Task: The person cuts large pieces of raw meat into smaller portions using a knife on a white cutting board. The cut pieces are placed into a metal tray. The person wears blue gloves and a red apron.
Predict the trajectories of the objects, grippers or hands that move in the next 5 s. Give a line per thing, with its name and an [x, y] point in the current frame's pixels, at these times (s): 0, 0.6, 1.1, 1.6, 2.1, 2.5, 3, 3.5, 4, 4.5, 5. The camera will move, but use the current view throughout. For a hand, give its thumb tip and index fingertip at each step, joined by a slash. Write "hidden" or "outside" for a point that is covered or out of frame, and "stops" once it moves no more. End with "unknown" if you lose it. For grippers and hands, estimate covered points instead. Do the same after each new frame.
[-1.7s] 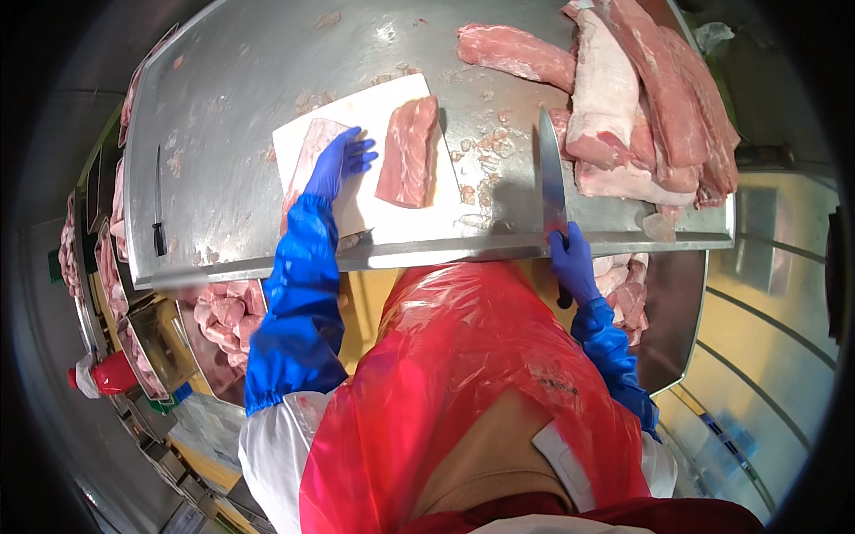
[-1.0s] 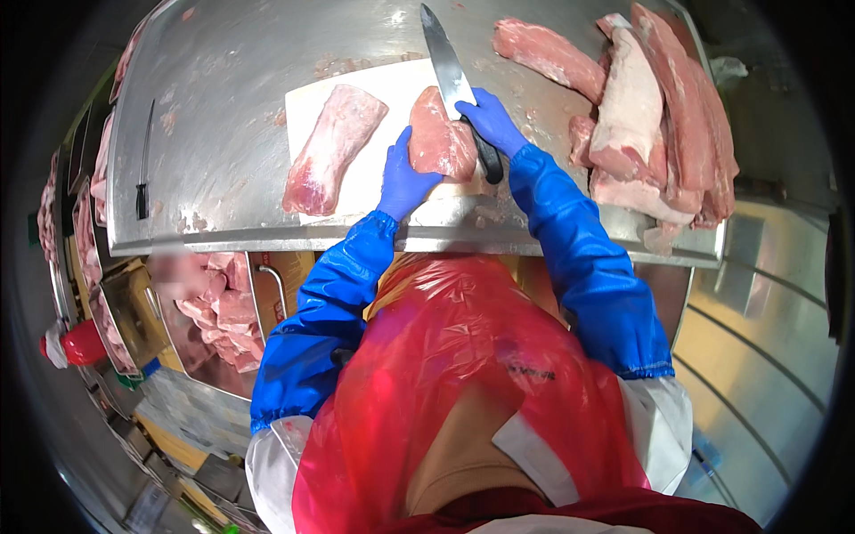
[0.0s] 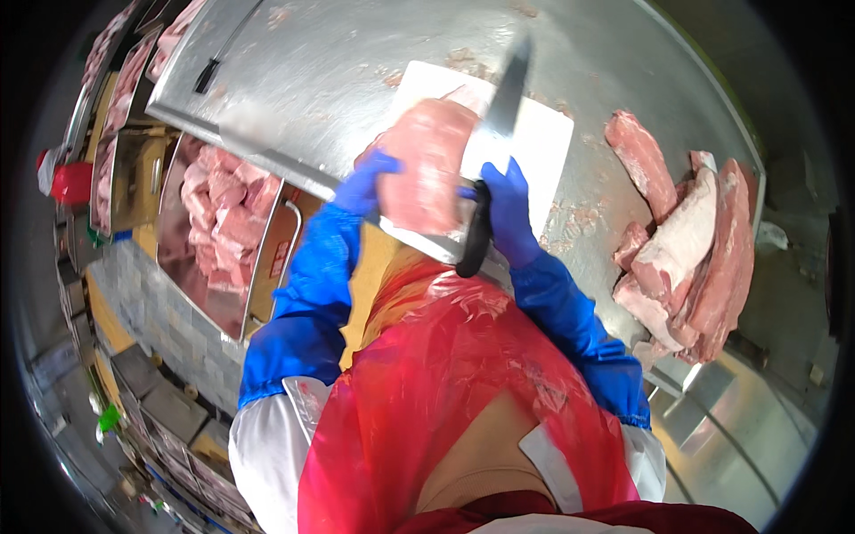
large black-handled knife: [494, 150] [481, 120] [510, 145] [579, 241] [588, 241] [515, 195] [462, 167] [476, 224] [557, 302] [596, 263] [631, 251]
short lean pork piece: [427, 167] [141, 278] hidden hidden hidden hidden hidden hidden hidden hidden hidden
fat-backed pork piece: [461, 101] [461, 101] [461, 101] [440, 128] [472, 130] [485, 147] [494, 147] [511, 147] [511, 147] [356, 103] hidden
small pork end cut: hidden hidden hidden hidden hidden hidden hidden [449, 105] [648, 403] hidden hidden
left hand: [396, 165]/[408, 146] [138, 299]/[141, 289] [319, 238]/[317, 231] [435, 146]/[434, 103] [422, 101]/[425, 114] [415, 150]/[402, 113] [446, 155]/[445, 130] [449, 106]/[453, 87] [615, 295]/[651, 274] [327, 90]/[350, 84] [450, 133]/[456, 130]
right hand: [488, 169]/[483, 159] [474, 134]/[476, 122] [504, 153]/[508, 146] [566, 253]/[566, 249] [577, 255]/[575, 252] [506, 231]/[507, 228] [453, 212]/[460, 203] [483, 284]/[492, 279] [546, 308]/[546, 311] [572, 289]/[570, 291] [607, 264]/[605, 266]

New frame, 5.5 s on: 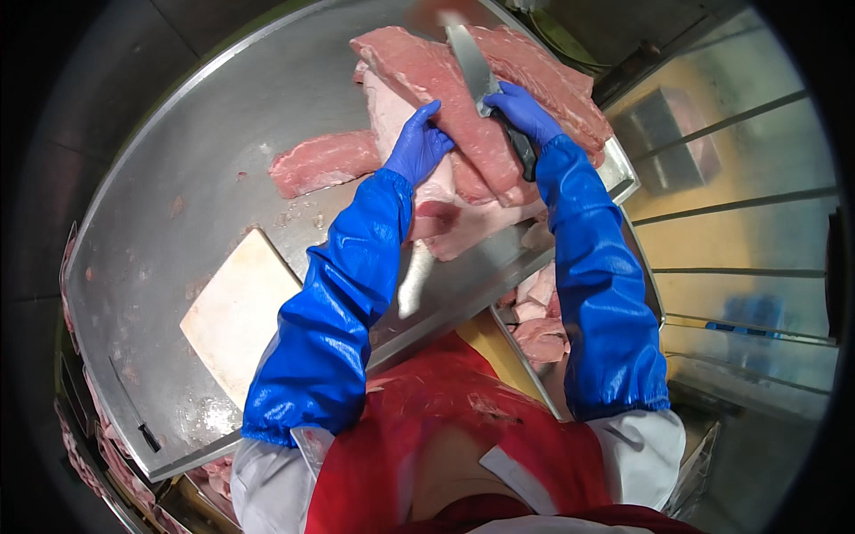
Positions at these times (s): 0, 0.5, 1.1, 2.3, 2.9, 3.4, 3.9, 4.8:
large black-handled knife: [486, 93] [294, 238] [245, 323] [274, 331] [271, 306] [238, 328] [203, 437] [277, 241]
lean pork loin: [448, 107] [259, 272] [211, 351] [203, 334] [203, 334] [203, 334] [203, 334] [250, 297]
lean pork loin half: hidden hidden hidden [214, 358] [205, 366] [239, 367] [213, 449] hidden
left hand: [427, 110]/[443, 107] [245, 271]/[267, 243] [222, 382]/[203, 370] [229, 358]/[191, 349] [206, 359]/[184, 355] [219, 382]/[225, 369] [221, 466]/[220, 451] [252, 279]/[258, 263]
right hand: [481, 94]/[475, 89] [314, 274]/[300, 254] [266, 343]/[270, 336] [301, 350]/[301, 340] [293, 335]/[299, 331] [244, 344]/[243, 332] [210, 441]/[211, 437] [281, 252]/[278, 248]

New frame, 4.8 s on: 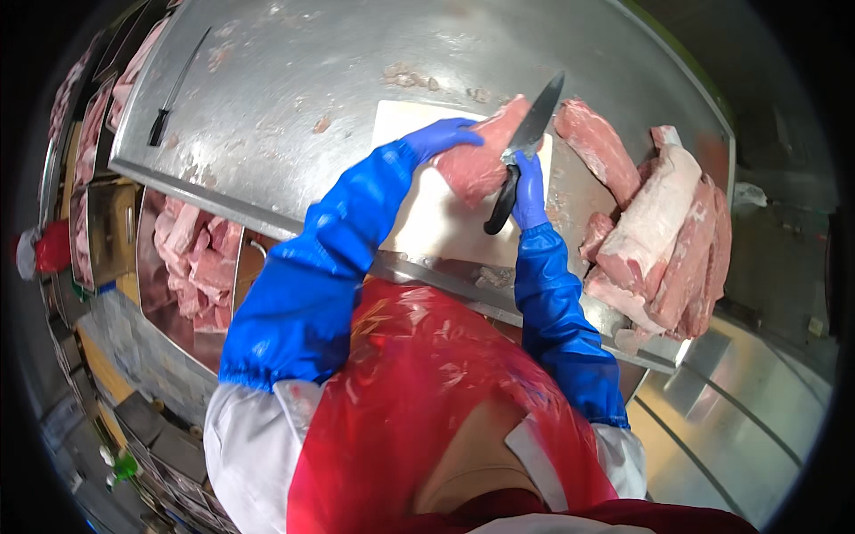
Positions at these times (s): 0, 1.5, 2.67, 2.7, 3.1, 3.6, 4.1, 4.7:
large black-handled knife: [525, 144] [291, 167] [433, 203] [431, 201] [419, 194] [360, 168] [349, 182] [406, 168]
lean pork loin: [481, 154] [182, 310] [246, 274] [246, 274] [256, 290] [267, 308] [253, 316] [195, 272]
fat-capped pork chunk: hidden [163, 257] [225, 202] [224, 204] [250, 262] hidden hidden hidden
left hand: [483, 140]/[486, 133] [170, 335]/[161, 310] [225, 223]/[210, 201] [226, 224]/[211, 203] [250, 287]/[234, 273] [254, 313]/[253, 313] [243, 317]/[236, 325] [174, 298]/[163, 260]
right hand: [520, 154]/[515, 146] [295, 178]/[296, 176] [430, 233]/[433, 229] [430, 232]/[433, 229] [417, 226]/[420, 225] [368, 196]/[371, 193] [358, 208]/[363, 208] [408, 196]/[408, 196]

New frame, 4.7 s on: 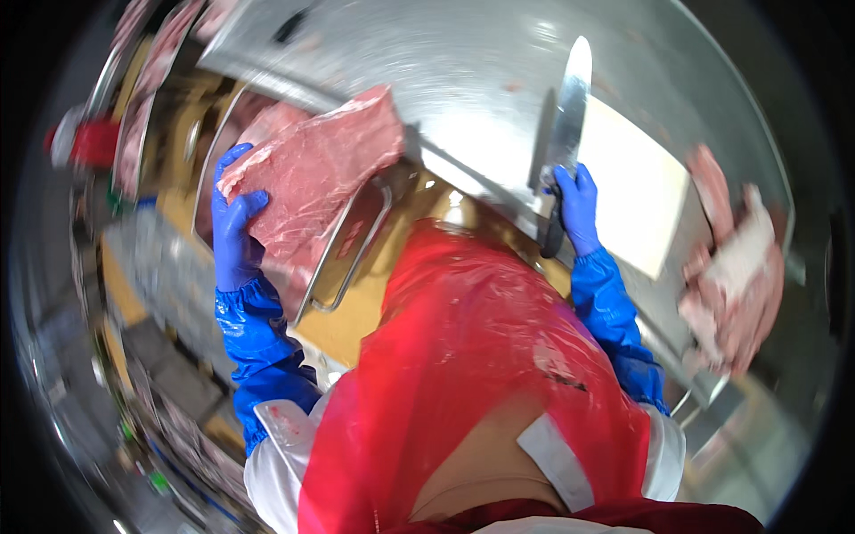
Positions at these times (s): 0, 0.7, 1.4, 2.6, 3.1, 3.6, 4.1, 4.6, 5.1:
large black-handled knife: [565, 140] [667, 277] [659, 235] [636, 149] [662, 220] [566, 91] [539, 121] [691, 277] [729, 331]
lean pork loin: [314, 167] [613, 178] [613, 178] [637, 165] [616, 158] [192, 239] hidden hidden hidden
pork loin with white fat: [737, 256] [737, 256] [737, 256] [737, 256] [737, 256] [737, 256] [737, 256] [737, 256] [743, 239]
left hand: [264, 198]/[255, 148] [553, 131]/[545, 102] [576, 136]/[571, 102] [587, 177]/[589, 139] [628, 169]/[624, 143] [161, 266]/[162, 251] [279, 277]/[276, 277] [654, 229]/[666, 202] [737, 271]/[741, 228]
right hand: [561, 169]/[557, 169] [656, 284]/[653, 278] [650, 236]/[645, 235] [626, 194]/[629, 190] [653, 230]/[651, 227] [565, 117]/[565, 117] [533, 149]/[534, 149] [668, 297]/[668, 293] [717, 338]/[716, 336]

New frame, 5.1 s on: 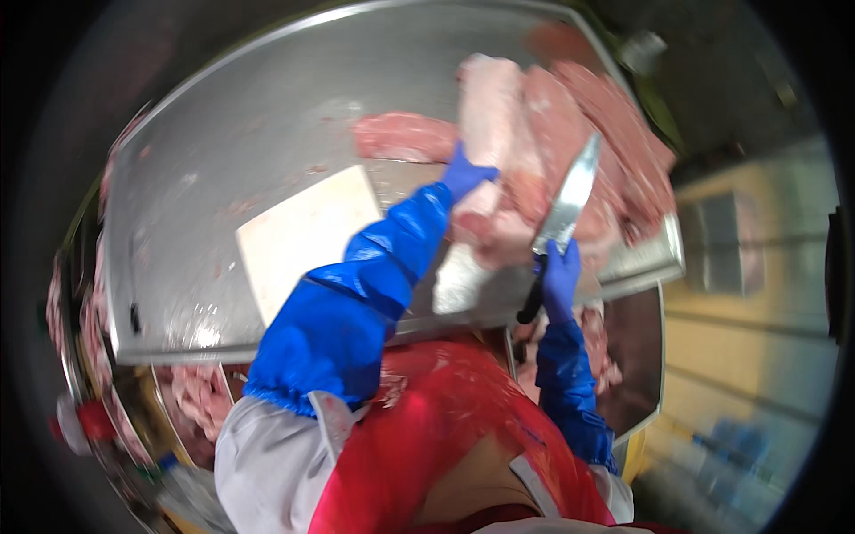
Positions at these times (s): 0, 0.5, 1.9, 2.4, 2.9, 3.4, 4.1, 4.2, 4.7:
large black-handled knife: [561, 220] [431, 206] [335, 244] [327, 255] [343, 270] [359, 274] [366, 243] [291, 278] [326, 261]
pork loin with white fat: [486, 140] [393, 250] [308, 266] [308, 277] [301, 274] [278, 288] [250, 303] [250, 303] [284, 284]
short lean pork piece: hidden hidden hidden hidden hidden [334, 220] [349, 288] [290, 323] hidden
left hand: [504, 172]/[477, 136] [355, 234]/[382, 226] [279, 324]/[242, 312] [202, 342]/[188, 335] [312, 307]/[288, 269] [304, 285]/[272, 256] [339, 292]/[342, 273] [275, 334]/[277, 312] [250, 326]/[242, 310]
right hand: [552, 243]/[552, 241] [423, 221]/[420, 207] [373, 288]/[372, 271] [369, 293]/[364, 274] [380, 309]/[381, 298] [398, 308]/[394, 295] [368, 268]/[366, 256] [307, 303]/[303, 297] [319, 276]/[321, 274]

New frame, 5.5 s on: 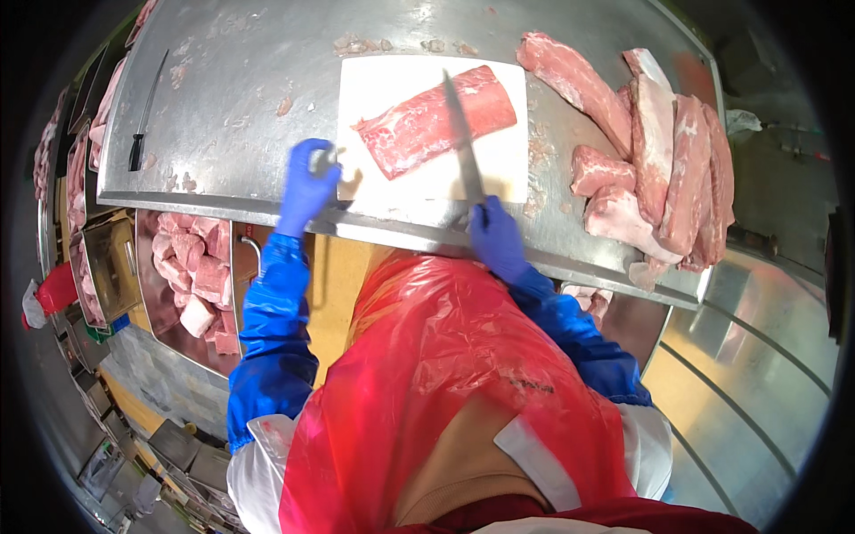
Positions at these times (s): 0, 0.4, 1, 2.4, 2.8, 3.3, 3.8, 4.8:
large black-handled knife: [464, 147] [429, 157] [469, 175] [714, 414] [617, 255] [486, 148] [432, 166] [704, 187]
pork loin with white fat: [436, 121] [441, 121] [465, 120] [465, 120] [481, 115] [452, 189] [241, 343] hidden
long pink pork loin: [685, 174] [685, 174] [685, 174] [685, 174] [685, 174] [685, 174] [685, 174] [674, 161]
left hand: [342, 164]/[329, 138] [396, 158]/[383, 132] [376, 95]/[364, 89] [503, 349]/[508, 335] [473, 121]/[455, 77] [430, 187]/[436, 173] [237, 309]/[237, 308] [656, 145]/[661, 153]
right hand: [472, 201]/[476, 198] [452, 208]/[455, 195] [514, 226]/[519, 210] [704, 413]/[705, 407] [592, 266]/[591, 259] [484, 172]/[475, 168] [447, 192]/[436, 186] [698, 195]/[694, 186]

